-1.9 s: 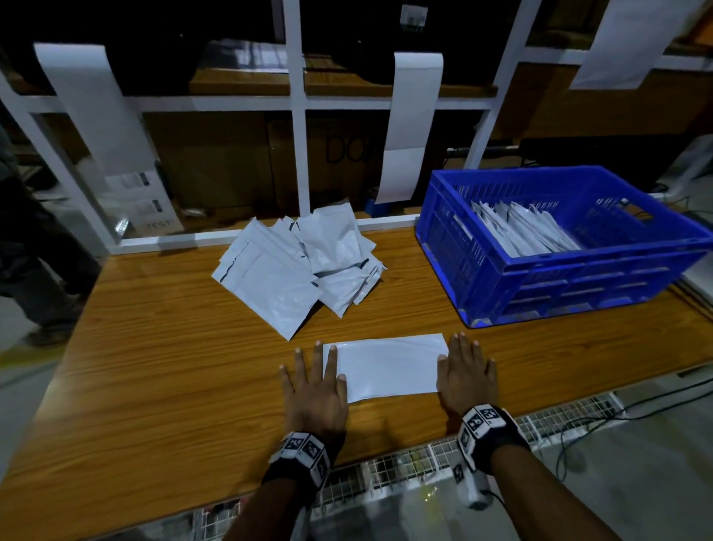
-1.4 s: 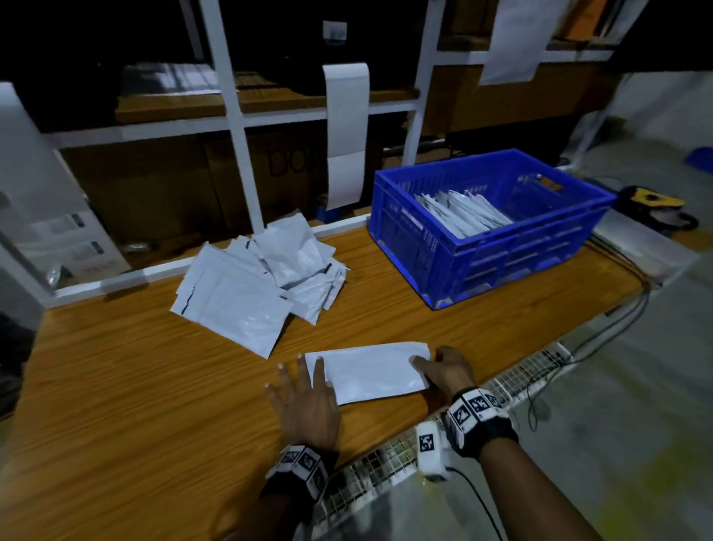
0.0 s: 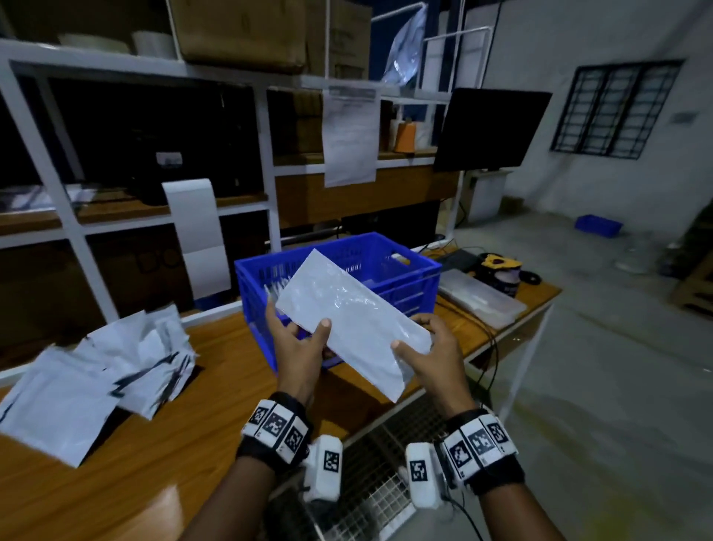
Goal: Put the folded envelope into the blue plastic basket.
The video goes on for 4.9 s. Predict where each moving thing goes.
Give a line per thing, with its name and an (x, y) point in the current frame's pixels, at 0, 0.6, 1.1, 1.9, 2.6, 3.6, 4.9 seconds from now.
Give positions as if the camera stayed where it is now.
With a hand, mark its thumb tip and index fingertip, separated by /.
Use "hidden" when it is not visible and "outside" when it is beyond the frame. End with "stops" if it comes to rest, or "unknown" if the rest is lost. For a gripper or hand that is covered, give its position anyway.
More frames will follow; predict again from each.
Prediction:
white envelope: (352, 321) (348, 262) (357, 220) (378, 258) hidden hidden hidden
left hand: (326, 323)/(275, 297) (322, 267)/(323, 250) (328, 277)/(326, 271) (322, 284)/(302, 286) stops
right hand: (395, 341)/(410, 320) (378, 274)/(375, 264) (377, 240)/(371, 227) (378, 245)/(382, 243) (364, 275)/(359, 274) (341, 282)/(351, 296) (345, 258)/(356, 257)

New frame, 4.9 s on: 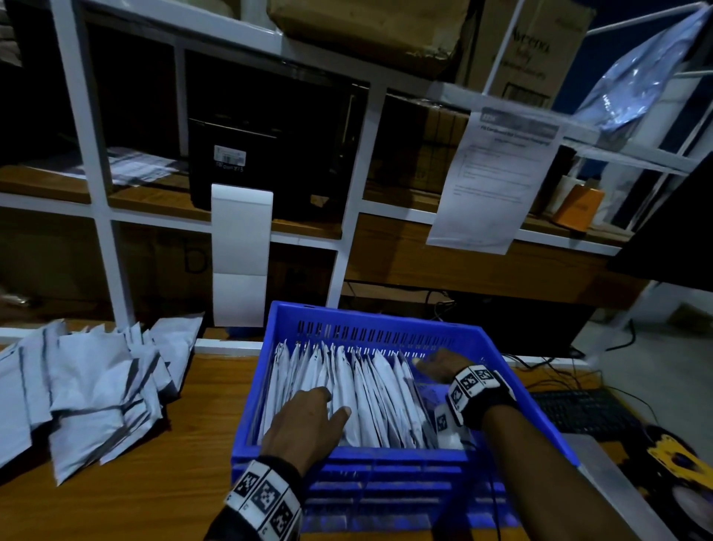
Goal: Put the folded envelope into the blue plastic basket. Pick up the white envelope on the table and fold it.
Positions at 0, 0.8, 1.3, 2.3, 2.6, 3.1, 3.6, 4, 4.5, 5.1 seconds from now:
white envelope: (11, 408) (11, 408) (11, 408) (11, 408) (9, 409) outside outside outside stops
left hand: (349, 403)/(328, 393) (320, 395)/(304, 341) (116, 507)/(78, 420) outside outside outside outside outside outside outside
right hand: (411, 356)/(430, 357) (377, 336)/(407, 286) (196, 419)/(245, 357) outside outside outside/(4, 523) outside outside/(103, 515) outside/(6, 516) outside/(18, 532)

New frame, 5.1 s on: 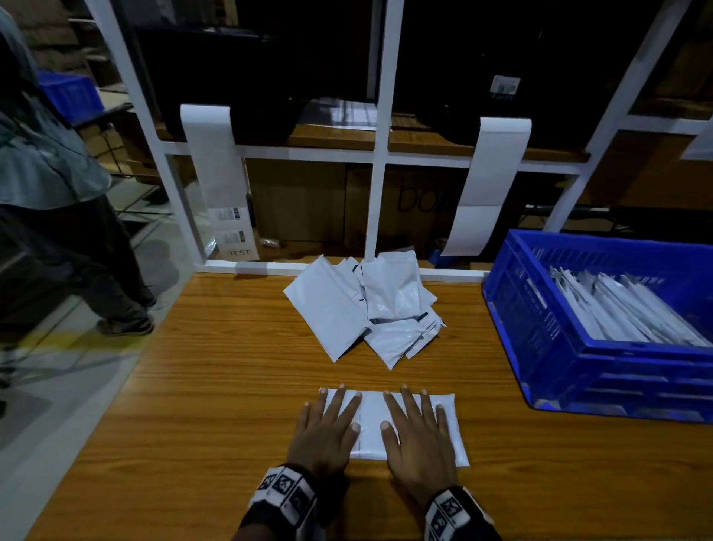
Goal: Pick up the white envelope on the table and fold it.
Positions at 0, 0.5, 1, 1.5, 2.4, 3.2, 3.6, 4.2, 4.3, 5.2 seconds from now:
white envelope: (385, 427) (386, 423) (394, 433) (389, 441) (393, 445) (392, 443) (388, 444) (382, 445) (381, 446) (388, 443)
left hand: (360, 423)/(361, 392) (356, 419)/(356, 385) (360, 450)/(357, 423) (354, 440)/(352, 433) (359, 435)/(359, 404) (360, 434)/(358, 400) (383, 427)/(373, 407) (408, 446)/(402, 420) (405, 443)/(398, 418) (354, 426)/(347, 399)
right hand: (385, 423)/(388, 396) (396, 419)/(418, 387) (378, 439)/(373, 430) (397, 459)/(392, 424) (432, 424)/(441, 394) (426, 432)/(432, 401) (429, 433)/(433, 401) (437, 433)/(436, 401) (436, 433)/(435, 401) (424, 431)/(430, 399)

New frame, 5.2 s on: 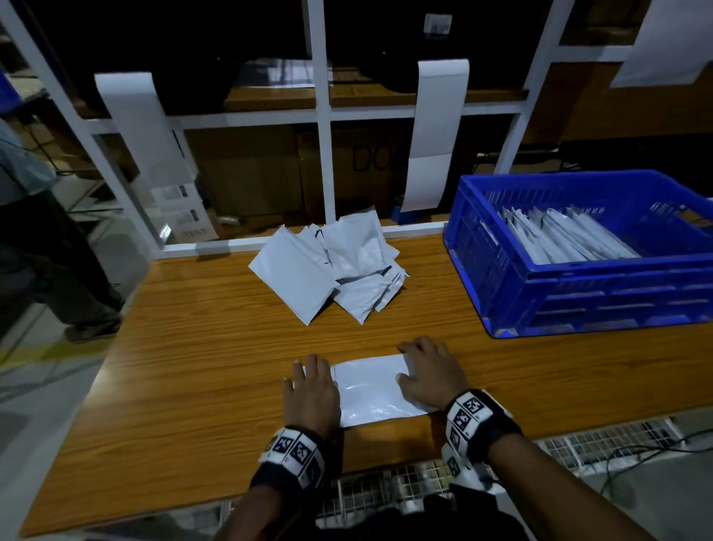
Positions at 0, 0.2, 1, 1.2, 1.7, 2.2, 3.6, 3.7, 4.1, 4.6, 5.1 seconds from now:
white envelope: (368, 390) (372, 397) (381, 363) (384, 365) (373, 399) (374, 398) (373, 397) (368, 398) (370, 401) (370, 414) (436, 390)
left hand: (332, 380)/(323, 357) (334, 387)/(325, 357) (326, 351)/(327, 352) (333, 379)/(333, 376) (348, 390)/(348, 390) (356, 397)/(360, 373) (325, 395)/(326, 364) (325, 396)/(324, 365) (322, 399)/(320, 366) (328, 409)/(328, 382) (407, 371)/(383, 323)
right hand: (397, 374)/(401, 345) (402, 385)/(409, 355) (435, 352)/(431, 341) (452, 389)/(432, 381) (428, 389)/(409, 389) (384, 389)/(382, 360) (422, 378)/(437, 355) (416, 372)/(431, 352) (372, 395)/(377, 366) (399, 405)/(408, 393) (474, 407)/(487, 398)

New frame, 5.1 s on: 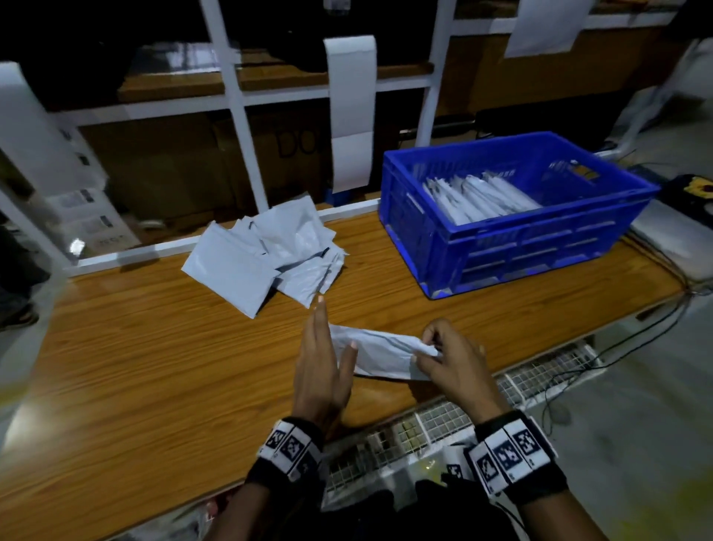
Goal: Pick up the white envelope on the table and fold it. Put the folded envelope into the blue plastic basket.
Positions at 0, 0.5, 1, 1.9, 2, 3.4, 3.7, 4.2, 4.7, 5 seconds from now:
white envelope: (381, 352) (541, 284) (593, 198) (535, 143) (537, 152) hidden hidden hidden hidden hidden
left hand: (353, 340)/(324, 299) (501, 262)/(485, 220) (532, 186)/(514, 144) (488, 201)/(465, 189) (488, 201)/(463, 190) (491, 197)/(469, 187) (490, 194)/(471, 188) (495, 182)/(493, 182) (470, 238)/(467, 223) (449, 297)/(440, 264)
right hand: (417, 361)/(426, 350) (576, 290)/(576, 286) (642, 225)/(660, 219) (574, 144)/(570, 145) (570, 148)/(569, 149) (529, 207)/(527, 205) (517, 198)/(512, 191) (535, 134)/(529, 141) (546, 197)/(540, 174) (528, 241)/(547, 183)

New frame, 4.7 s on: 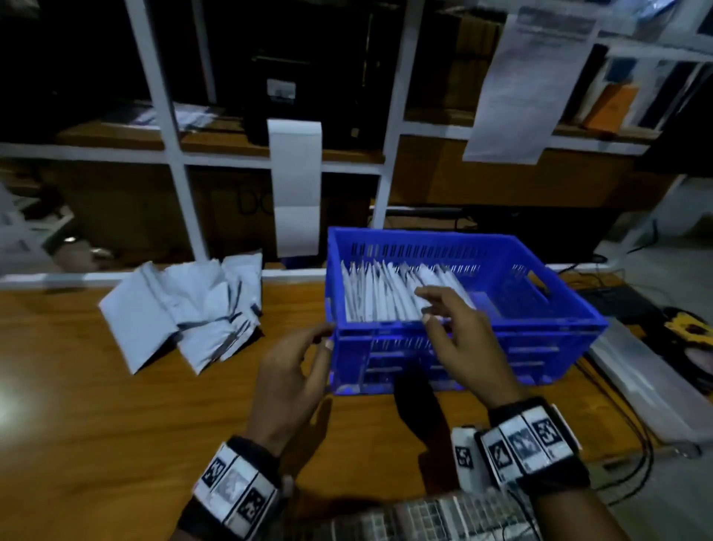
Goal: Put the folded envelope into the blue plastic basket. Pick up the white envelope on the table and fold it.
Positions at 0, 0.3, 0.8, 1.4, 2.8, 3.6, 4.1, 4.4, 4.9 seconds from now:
white envelope: (138, 316) (138, 316) (138, 316) (138, 316) (174, 398) (246, 453) (243, 464) (237, 464) (247, 458)
left hand: (326, 351)/(330, 331) (272, 420)/(269, 377) (140, 438)/(144, 406) (94, 415)/(94, 375) (90, 433)/(95, 411) (231, 485)/(239, 448) (262, 480)/(253, 451) (256, 481)/(256, 440) (224, 465)/(229, 423)
right hand: (424, 320)/(413, 294) (378, 371)/(402, 308) (233, 387)/(262, 315) (155, 360)/(156, 355) (230, 410)/(222, 431) (307, 433)/(319, 472) (319, 434)/(322, 445) (281, 442)/(284, 414) (270, 436)/(278, 403)

